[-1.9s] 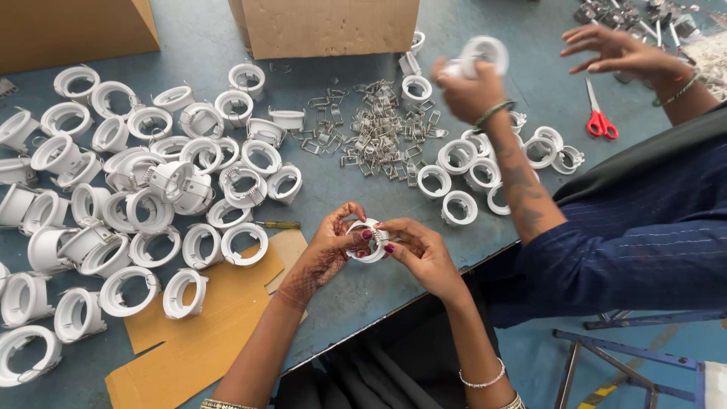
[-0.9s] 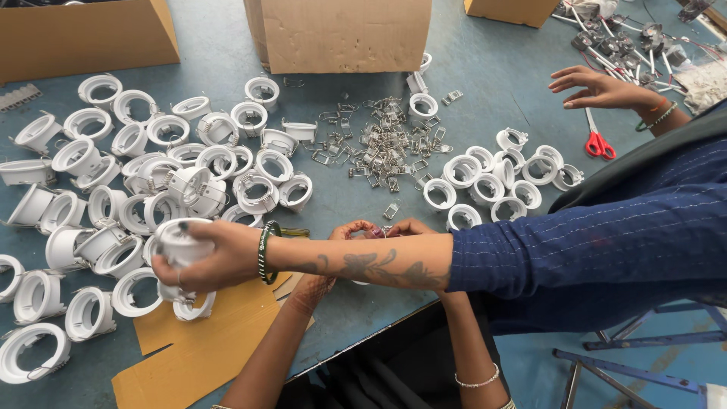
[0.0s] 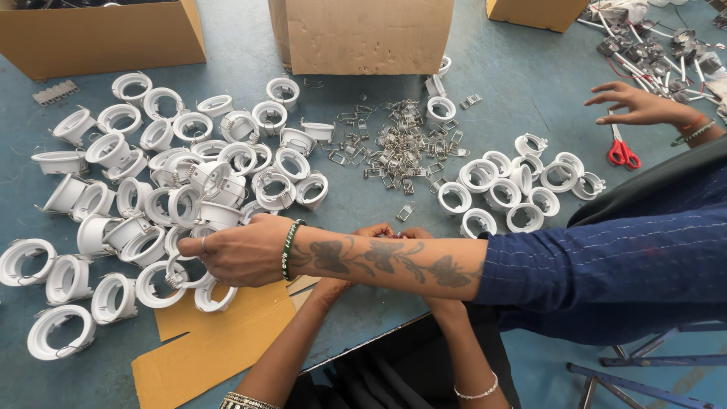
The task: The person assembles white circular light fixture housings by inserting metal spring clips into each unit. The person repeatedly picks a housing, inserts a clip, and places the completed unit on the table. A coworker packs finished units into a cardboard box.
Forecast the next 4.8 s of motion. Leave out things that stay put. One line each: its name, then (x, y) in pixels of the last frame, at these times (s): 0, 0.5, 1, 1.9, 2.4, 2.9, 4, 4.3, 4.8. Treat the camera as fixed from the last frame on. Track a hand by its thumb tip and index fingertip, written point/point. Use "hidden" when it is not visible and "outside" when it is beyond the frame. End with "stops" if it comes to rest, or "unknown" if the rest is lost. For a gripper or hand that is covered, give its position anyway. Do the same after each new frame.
white circular light housing: (377, 258) (378, 268) (390, 238) (377, 246) (378, 246) (377, 245) (379, 245) (379, 247) (380, 251)
metal spring clip: hidden hidden (408, 228) (395, 258) (387, 255) (386, 264) (387, 254) (388, 259) (392, 275)
left hand: (392, 245)/(392, 248) (386, 231)/(386, 243) (376, 233)/(391, 213) (355, 234)/(392, 232) (361, 238)/(396, 235) (370, 226)/(397, 228) (395, 262)/(405, 222) (388, 255)/(401, 238) (393, 240)/(391, 256)
right hand: (402, 256)/(403, 241) (393, 256)/(393, 248) (413, 229)/(401, 232) (404, 257)/(405, 261) (396, 266)/(408, 269) (389, 273)/(390, 268) (396, 269)/(395, 271) (392, 268)/(395, 272) (395, 264)/(395, 281)

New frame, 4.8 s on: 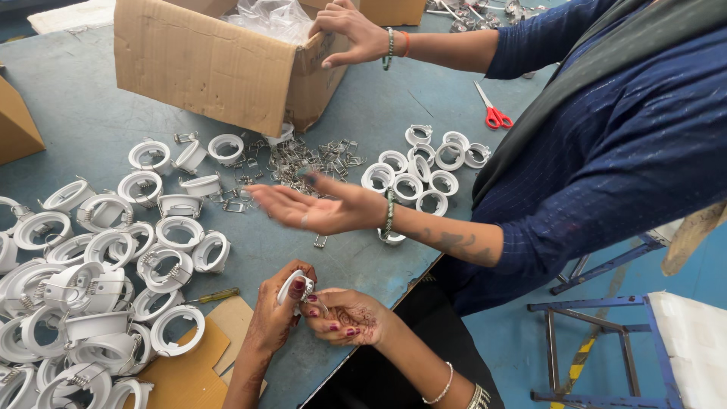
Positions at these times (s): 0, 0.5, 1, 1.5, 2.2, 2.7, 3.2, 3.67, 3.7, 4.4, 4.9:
white circular light housing: (295, 289) (305, 299) (295, 294) (294, 294) (296, 291) (299, 290) (297, 289) (283, 286) (282, 286) (312, 309) (299, 297)
metal spring clip: (317, 306) (325, 312) (320, 303) (322, 309) (322, 308) (325, 304) (323, 301) (306, 290) (305, 290) (309, 284) (310, 275)
left hand: (301, 275)/(312, 287) (301, 272)/(316, 290) (276, 274)/(310, 290) (317, 289)/(309, 286) (320, 287)/(312, 284) (322, 287)/(317, 282) (319, 280)/(312, 279) (296, 271)/(279, 256) (295, 270)/(278, 255) (307, 275)/(332, 296) (301, 273)/(306, 271)
right hand: (317, 294)/(321, 311) (320, 302)/(311, 311) (318, 296)/(309, 307) (319, 299)/(314, 304) (320, 294)/(312, 301) (323, 293)/(314, 301) (320, 288)/(310, 296) (306, 279)/(297, 284) (305, 277)/(297, 282) (315, 278)/(310, 275) (316, 274)/(312, 281)

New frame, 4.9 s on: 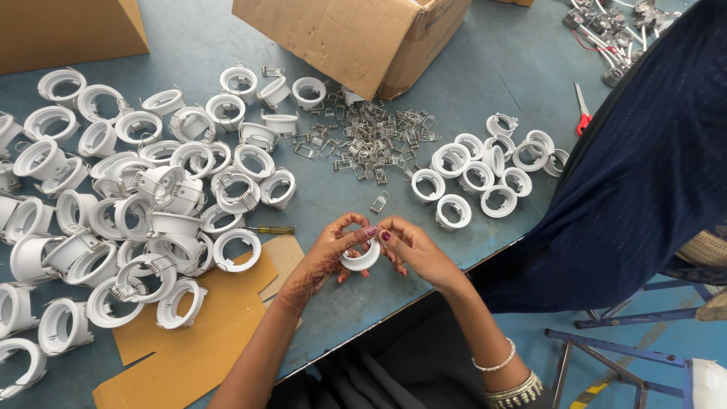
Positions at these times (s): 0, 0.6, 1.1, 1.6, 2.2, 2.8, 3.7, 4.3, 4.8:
white circular light housing: (360, 251) (362, 259) (364, 261) (367, 253) (370, 249) (364, 252) (162, 219) outside outside
left hand: (368, 229)/(369, 228) (375, 239)/(374, 242) (374, 239)/(376, 248) (374, 236)/(376, 241) (373, 243)/(365, 234) (369, 246)/(361, 238) (146, 199)/(156, 167) outside (478, 365)/(522, 370)
right hand: (382, 234)/(374, 239) (378, 246)/(378, 252) (380, 248)/(382, 250) (385, 246)/(384, 240) (384, 233)/(387, 228) (380, 234)/(380, 233) (359, 250)/(353, 233) (362, 252)/(353, 249) (366, 253)/(358, 250)

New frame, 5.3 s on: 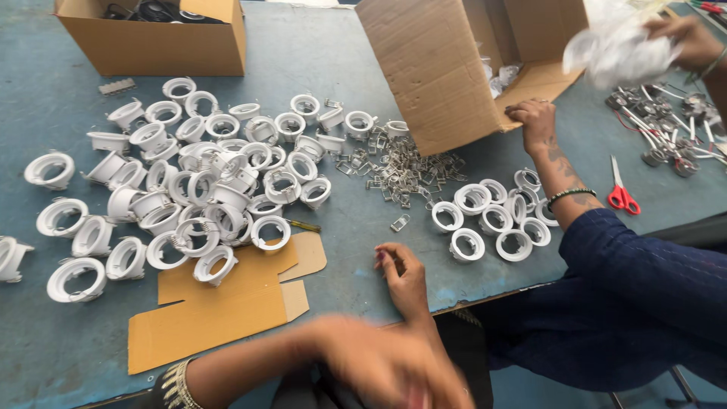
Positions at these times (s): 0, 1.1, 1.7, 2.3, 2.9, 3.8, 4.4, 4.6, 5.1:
metal spring clip: (400, 224) (392, 248) (393, 244) (393, 244) (394, 242) (397, 247) (393, 248) stops
left hand: outside (396, 235)/(399, 224) (394, 234)/(394, 233) (393, 232)/(388, 237) (394, 229)/(390, 238) (400, 229)/(394, 240) (398, 230)/(393, 236) (394, 227)/(392, 228) (391, 230)/(392, 224)
right hand: (384, 255)/(378, 250) (403, 230)/(400, 229) (403, 231)/(400, 226) (397, 237)/(398, 231) (396, 233)/(396, 236) (402, 244)/(399, 237) (397, 245)/(395, 240) (396, 243)/(394, 242) (404, 236)/(392, 232)

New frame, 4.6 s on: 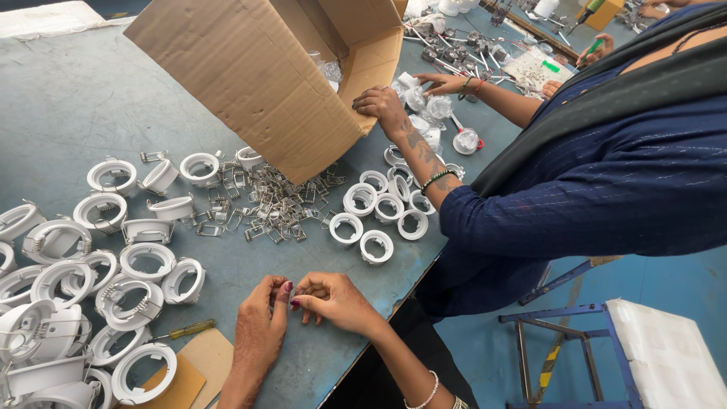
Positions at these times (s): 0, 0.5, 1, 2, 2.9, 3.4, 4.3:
left hand: (288, 285)/(286, 285) (287, 290)/(284, 281) (282, 301)/(289, 284) (284, 285)/(280, 286) (280, 280)/(282, 297) (282, 280)/(282, 296) (273, 283)/(275, 297)
right hand: (298, 299)/(295, 298) (303, 286)/(288, 287) (308, 284)/(295, 287) (300, 287)/(297, 266) (300, 289)/(290, 275) (297, 289)/(292, 279) (290, 300)/(286, 285)

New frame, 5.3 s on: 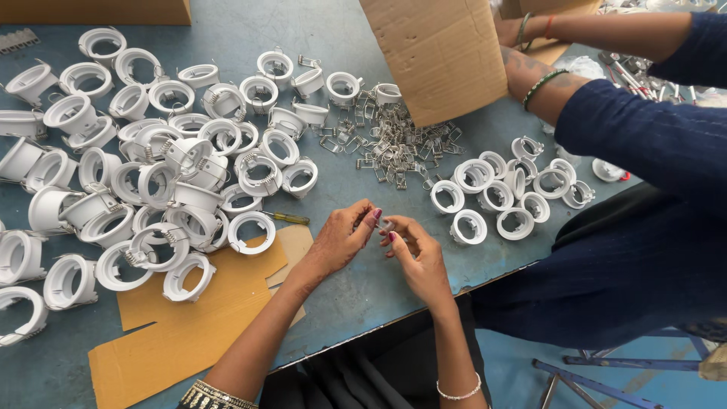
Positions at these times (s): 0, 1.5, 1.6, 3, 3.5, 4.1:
white circular light housing: (446, 197) (446, 197) (446, 197) (395, 257) (401, 257) (398, 267)
metal spring clip: (383, 225) (455, 238) (461, 240) (407, 270) (399, 271) (403, 297)
left hand: (377, 213)/(373, 224) (427, 217)/(434, 198) (436, 216)/(447, 194) (373, 229)/(402, 231) (392, 237)/(415, 241) (429, 277)/(411, 254)
right hand: (392, 235)/(385, 223) (461, 249)/(437, 237) (468, 250)/(443, 239) (424, 276)/(405, 279) (420, 280)/(399, 288) (415, 289)/(389, 281)

